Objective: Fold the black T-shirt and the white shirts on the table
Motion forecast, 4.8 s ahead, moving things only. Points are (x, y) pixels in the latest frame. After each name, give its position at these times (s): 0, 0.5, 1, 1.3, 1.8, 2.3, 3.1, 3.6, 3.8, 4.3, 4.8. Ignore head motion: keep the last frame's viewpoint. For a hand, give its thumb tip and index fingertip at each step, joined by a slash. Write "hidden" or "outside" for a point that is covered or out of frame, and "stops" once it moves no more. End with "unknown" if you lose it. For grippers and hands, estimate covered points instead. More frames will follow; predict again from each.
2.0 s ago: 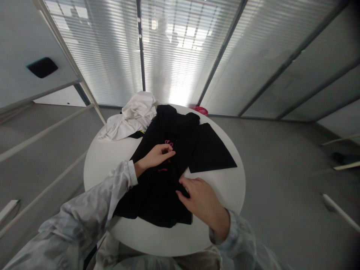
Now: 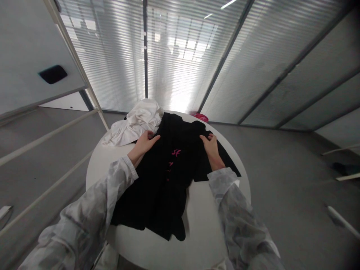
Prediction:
black T-shirt with pink lettering: (169, 170) (171, 166) (177, 158) (179, 156) (178, 155) (179, 157) (182, 162) (183, 160) (183, 160) (183, 160) (187, 162)
left hand: (179, 135)/(173, 134) (187, 124)/(184, 125) (192, 131)/(192, 125) (204, 168)/(196, 166) (196, 151)/(193, 155) (196, 183)/(197, 180) (211, 221)/(217, 214) (205, 179)/(205, 177) (209, 201)/(211, 183) (211, 197)/(219, 191) (218, 188)/(222, 177)
right hand: (220, 136)/(225, 132) (222, 126)/(222, 124) (221, 130)/(225, 125) (213, 149)/(211, 147) (207, 157)/(203, 151) (215, 149)/(213, 148) (216, 157)/(220, 156) (216, 154)/(221, 159) (221, 153)/(225, 153) (225, 174)/(234, 166) (247, 200)/(251, 206)

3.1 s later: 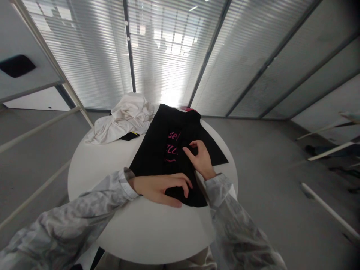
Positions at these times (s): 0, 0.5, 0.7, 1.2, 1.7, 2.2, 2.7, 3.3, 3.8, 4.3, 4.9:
black T-shirt with pink lettering: (170, 154) (171, 152) (171, 153) (172, 153) (176, 155) (179, 159) (174, 158) (175, 157) (175, 156) (173, 157) (170, 157)
left hand: (200, 208)/(206, 201) (194, 169)/(194, 168) (199, 191)/(201, 173) (200, 186)/(208, 180) (207, 177)/(211, 166) (209, 186)/(218, 169) (204, 164)/(208, 165) (206, 136)/(205, 133) (204, 134)/(206, 130) (203, 162)/(207, 148) (195, 124)/(190, 123)
right hand: (204, 147)/(209, 146) (204, 144)/(210, 148) (209, 142)/(212, 143) (214, 163)/(222, 154) (235, 185)/(239, 190) (235, 196)/(239, 207) (201, 200)/(208, 210) (194, 213)/(187, 209) (188, 212)/(185, 209) (205, 179)/(202, 175) (209, 139)/(208, 137)

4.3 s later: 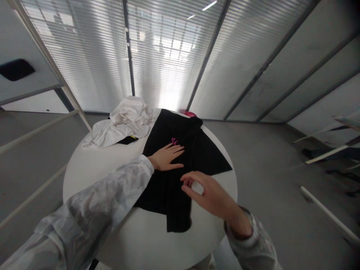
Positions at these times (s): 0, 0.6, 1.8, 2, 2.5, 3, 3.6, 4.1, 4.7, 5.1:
left hand: (201, 166)/(205, 152) (193, 128)/(188, 127) (190, 127)/(183, 118) (180, 131)/(173, 124) (171, 130)/(168, 126) (197, 158)/(192, 157) (194, 154)/(191, 151) (194, 160)/(192, 154) (180, 165)/(185, 160) (171, 162)/(168, 158)
right hand: (203, 184)/(201, 180) (207, 143)/(206, 141) (201, 144)/(207, 136) (206, 139)/(215, 133) (209, 130)/(211, 124) (205, 143)/(206, 137) (204, 146)/(210, 144) (207, 172)/(210, 163) (205, 184)/(203, 180) (180, 182)/(182, 172)

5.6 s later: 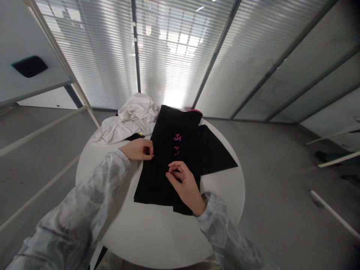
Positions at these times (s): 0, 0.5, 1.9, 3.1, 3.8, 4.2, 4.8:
left hand: (173, 156)/(170, 155) (180, 160)/(189, 161) (151, 191)/(151, 189) (144, 194)/(148, 192) (147, 195)/(151, 188) (146, 197)/(153, 189) (151, 193)/(148, 191)
right hand: (187, 173)/(189, 166) (181, 182)/(185, 173) (180, 184)/(178, 177) (176, 191)/(172, 188) (174, 195)/(169, 194) (178, 194)/(172, 193) (186, 187)/(181, 184)

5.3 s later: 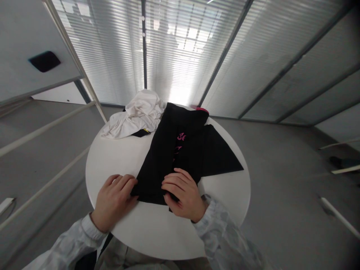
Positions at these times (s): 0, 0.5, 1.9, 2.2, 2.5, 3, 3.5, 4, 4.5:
left hand: (153, 189)/(156, 186) (146, 189)/(147, 187) (146, 195)/(150, 193) (166, 188)/(176, 174) (168, 196)/(178, 175) (205, 164)/(197, 163) (202, 164)/(196, 161) (199, 165)/(193, 157) (204, 184)/(199, 178)
right hand: (187, 191)/(180, 190) (176, 193)/(172, 192) (177, 192)/(173, 193) (177, 196)/(176, 197) (203, 171)/(200, 167) (213, 130)/(212, 122) (206, 124)/(208, 124) (201, 120)/(203, 120) (209, 138)/(208, 129)

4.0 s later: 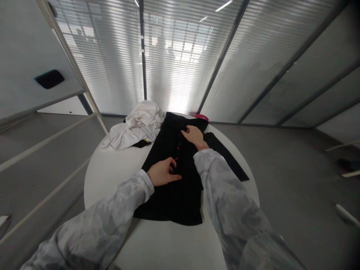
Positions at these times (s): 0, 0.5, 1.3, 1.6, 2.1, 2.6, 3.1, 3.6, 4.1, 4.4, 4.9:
left hand: (201, 177)/(194, 168) (207, 200)/(202, 192) (185, 176)/(190, 168) (182, 190)/(194, 177) (196, 212)/(209, 198) (205, 199)/(208, 199) (212, 226)/(209, 225) (216, 257)/(214, 241) (206, 163)/(197, 159) (202, 156)/(197, 158) (203, 156)/(198, 155)
right hand: (201, 129)/(203, 129) (210, 147)/(209, 138) (210, 147)/(209, 139) (210, 147)/(209, 139) (210, 147)/(209, 139) (210, 147)/(209, 138) (210, 147)/(211, 138) (207, 142)/(213, 134) (209, 152)/(214, 141) (211, 156)/(214, 145) (200, 227)/(207, 189)

